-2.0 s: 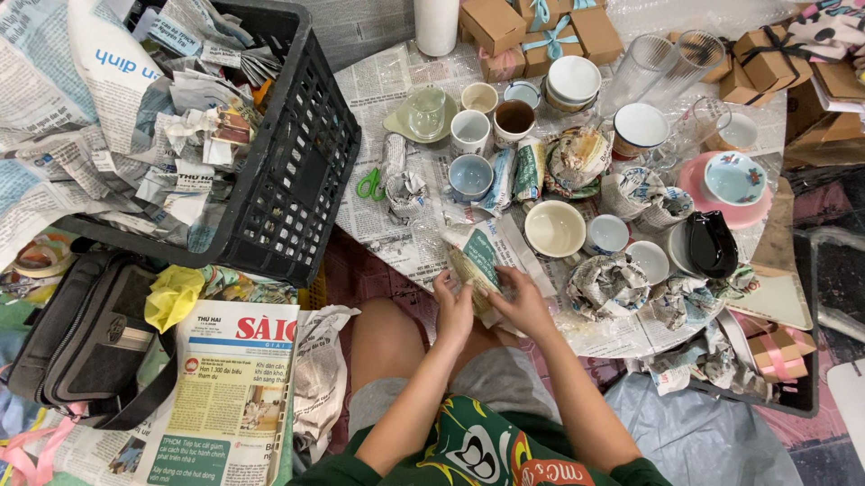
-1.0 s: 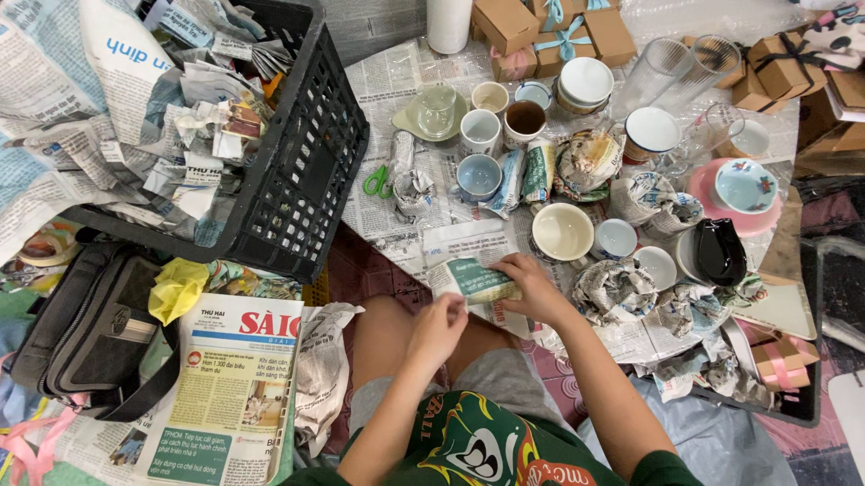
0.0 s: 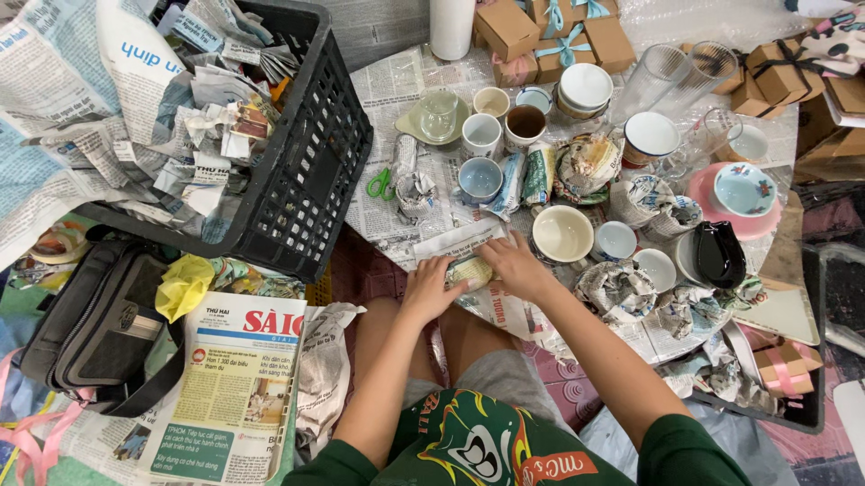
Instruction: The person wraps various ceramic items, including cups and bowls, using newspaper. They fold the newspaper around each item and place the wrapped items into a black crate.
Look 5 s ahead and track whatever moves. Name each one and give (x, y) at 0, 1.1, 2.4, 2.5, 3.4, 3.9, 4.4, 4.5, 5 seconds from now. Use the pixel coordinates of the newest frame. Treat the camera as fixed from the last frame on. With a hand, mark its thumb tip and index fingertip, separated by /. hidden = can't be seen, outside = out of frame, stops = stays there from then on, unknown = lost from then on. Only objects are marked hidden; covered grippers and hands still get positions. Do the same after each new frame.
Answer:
small cup wrapped in green-and-yellow newspaper: (469, 271) (458, 249) (470, 248) (486, 247) (499, 246) stops
left hand: (467, 284)/(452, 257) (453, 247)/(440, 235) (466, 262)/(436, 256) (482, 259)/(455, 239) (503, 246)/(500, 246) (502, 262)/(506, 255) (485, 237)/(483, 234) (481, 232)/(483, 233) (484, 241)/(497, 230)
right hand: (492, 288)/(477, 250) (470, 265)/(459, 231) (479, 268)/(495, 234) (487, 266)/(508, 235) (495, 270)/(516, 239) stops

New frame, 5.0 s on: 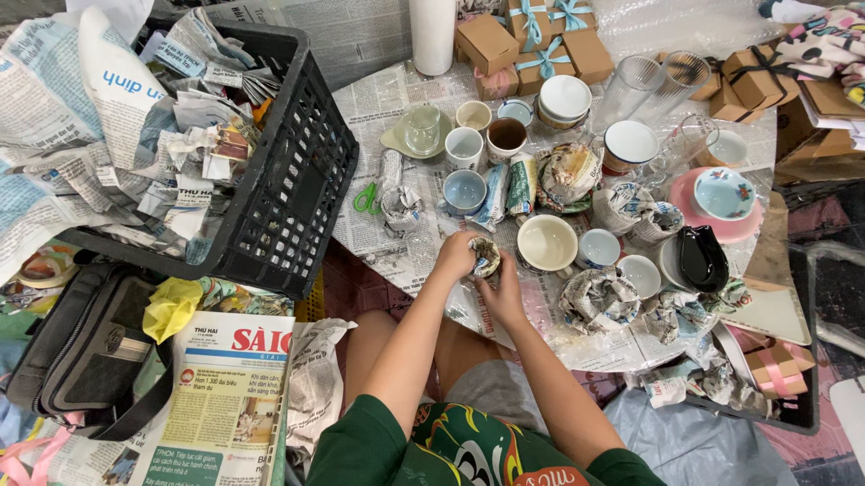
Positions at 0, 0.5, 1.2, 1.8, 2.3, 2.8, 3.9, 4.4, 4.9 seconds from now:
small cup wrapped in green-and-yellow newspaper: (482, 257) (477, 258) (469, 269) (469, 279) (458, 277) (465, 277) (478, 279) (476, 277) (488, 282)
left hand: (469, 249)/(482, 237) (469, 252)/(480, 239) (443, 246)/(471, 247) (447, 256)/(468, 252) (430, 256)/(452, 252) (445, 259)/(448, 250) (447, 257)/(474, 253) (452, 258)/(440, 234) (470, 272)/(473, 271)
right hand: (477, 279)/(495, 250) (476, 282)/(490, 255) (461, 291)/(481, 256) (457, 309)/(491, 249) (469, 307)/(463, 296) (471, 293)/(466, 299) (483, 297)/(484, 298) (481, 294)/(478, 291) (481, 298)/(484, 299)

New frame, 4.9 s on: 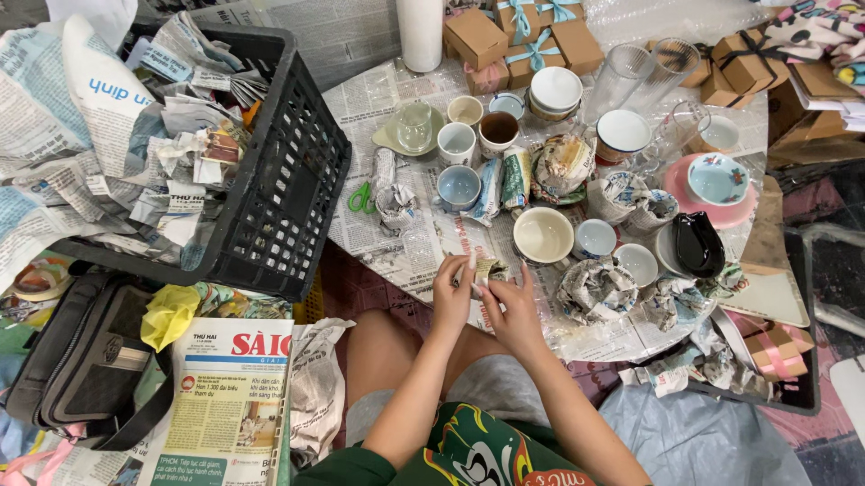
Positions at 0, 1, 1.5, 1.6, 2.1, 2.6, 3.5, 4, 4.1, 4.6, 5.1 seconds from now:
small cup wrapped in green-and-yellow newspaper: (488, 274) (528, 303) (673, 319) (679, 319) (633, 297) hidden hidden (637, 301) (640, 301) (639, 293) (639, 292)
left hand: (469, 265)/(472, 264) (511, 275)/(529, 276) (618, 271)/(635, 271) (615, 273)/(624, 265) (594, 313)/(609, 257) (581, 316)/(612, 262) (574, 316)/(618, 268) (573, 317)/(620, 269) (575, 317)/(621, 269) (586, 324)/(623, 270) (632, 324)/(632, 297)
right hand: (481, 291)/(484, 291) (518, 298)/(523, 281) (677, 304)/(680, 297) (678, 305)/(683, 300) (620, 289)/(626, 280) (618, 296)/(629, 259) (626, 277)/(624, 238) (625, 325)/(643, 283) (627, 316)/(643, 281) (641, 323)/(636, 267) (697, 304)/(706, 299)

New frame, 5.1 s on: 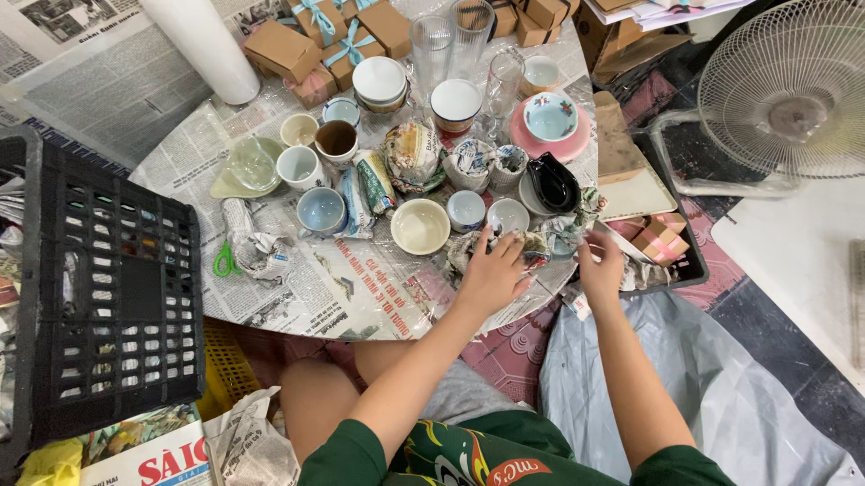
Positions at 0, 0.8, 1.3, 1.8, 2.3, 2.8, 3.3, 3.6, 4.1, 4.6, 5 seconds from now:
glossy black ceramic dish: (553, 182) (541, 184) (529, 192) (358, 293) (356, 296) hidden hidden hidden hidden hidden (380, 272)
newspaper sheet with blue headline: hidden hidden hidden hidden hidden hidden hidden hidden hidden outside (194, 343)
left hand: (530, 280)/(522, 255) (472, 271)/(468, 240) (370, 298)/(369, 281) (340, 300)/(339, 287) (335, 307)/(331, 297) (29, 394)/(3, 380) (71, 353)/outside outside (37, 313)/outside outside (205, 390)/(188, 409)
right hand: (578, 239)/(584, 231) (527, 199)/(564, 161) (513, 213)/(554, 182) (364, 314)/(349, 272) (366, 316)/(348, 274) (202, 329)/(164, 284) outside (15, 247)/outside (32, 286)/outside outside (235, 327)/(228, 333)

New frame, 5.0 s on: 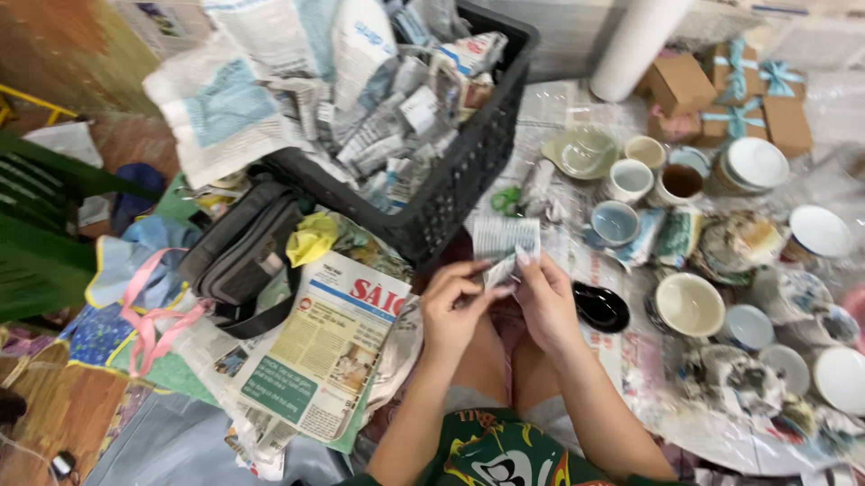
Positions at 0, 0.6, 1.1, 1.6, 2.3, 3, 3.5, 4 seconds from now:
glossy black ceramic dish: (599, 306) (599, 306) (599, 306) (599, 306) (602, 310) (606, 313) (614, 319) (661, 336)
newspaper sheet with blue headline: (504, 250) (584, 326) (587, 327) (583, 329) (595, 328) (529, 327) (534, 321) (519, 308)
left hand: (495, 289)/(478, 291) (555, 303)/(542, 286) (549, 297)/(552, 289) (523, 293)/(533, 292) (592, 346)/(591, 342) (481, 297)/(484, 298) (473, 294)/(491, 291) (497, 303)/(507, 300)
right hand: (528, 261)/(515, 260) (597, 351)/(628, 319) (571, 389)/(595, 330) (664, 344)/(648, 333) (643, 321)/(637, 321) (603, 340)/(615, 324) (614, 343)/(618, 334) (688, 383)/(692, 378)

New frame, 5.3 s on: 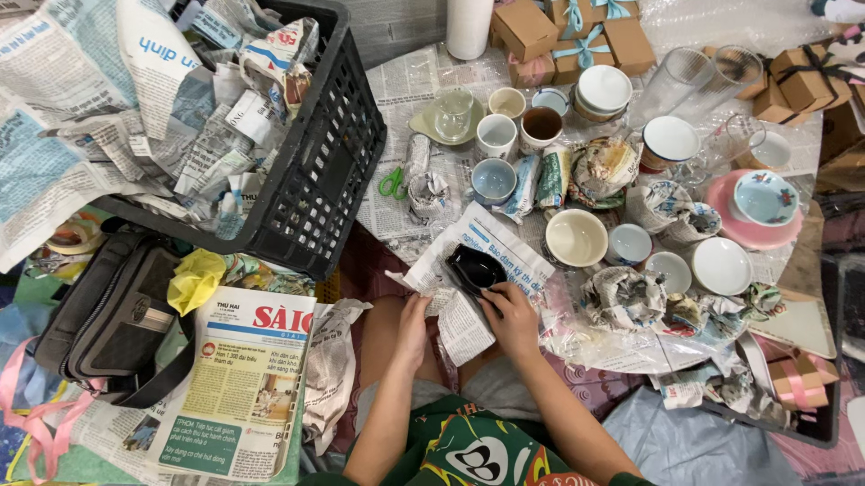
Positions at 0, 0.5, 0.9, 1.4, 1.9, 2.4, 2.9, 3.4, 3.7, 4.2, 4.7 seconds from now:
glossy black ceramic dish: (476, 270) (481, 265) (489, 272) (499, 282) (500, 277) hidden hidden hidden hidden hidden hidden
newspaper sheet with blue headline: (470, 281) (492, 269) (496, 264) (487, 267) (487, 264) (492, 263) (489, 259) (489, 268) (489, 272) (491, 281) (484, 281)
left hand: (426, 296)/(429, 290) (467, 282)/(465, 282) (499, 297)/(491, 278) (460, 286)/(443, 268) (465, 267)/(445, 255) (469, 291)/(465, 254) (472, 286)/(470, 260) (472, 273)/(474, 257) (474, 274)/(475, 257) (470, 277)/(455, 252) (462, 280)/(463, 252)
right hand: (482, 300)/(486, 291) (499, 332)/(500, 290) (517, 300)/(528, 288) (499, 300)/(498, 289) (497, 288)/(497, 281) (496, 287)/(497, 280) (494, 274)/(494, 265) (496, 239)/(505, 218) (488, 235)/(494, 224) (490, 267)/(489, 264) (487, 288)/(483, 277)

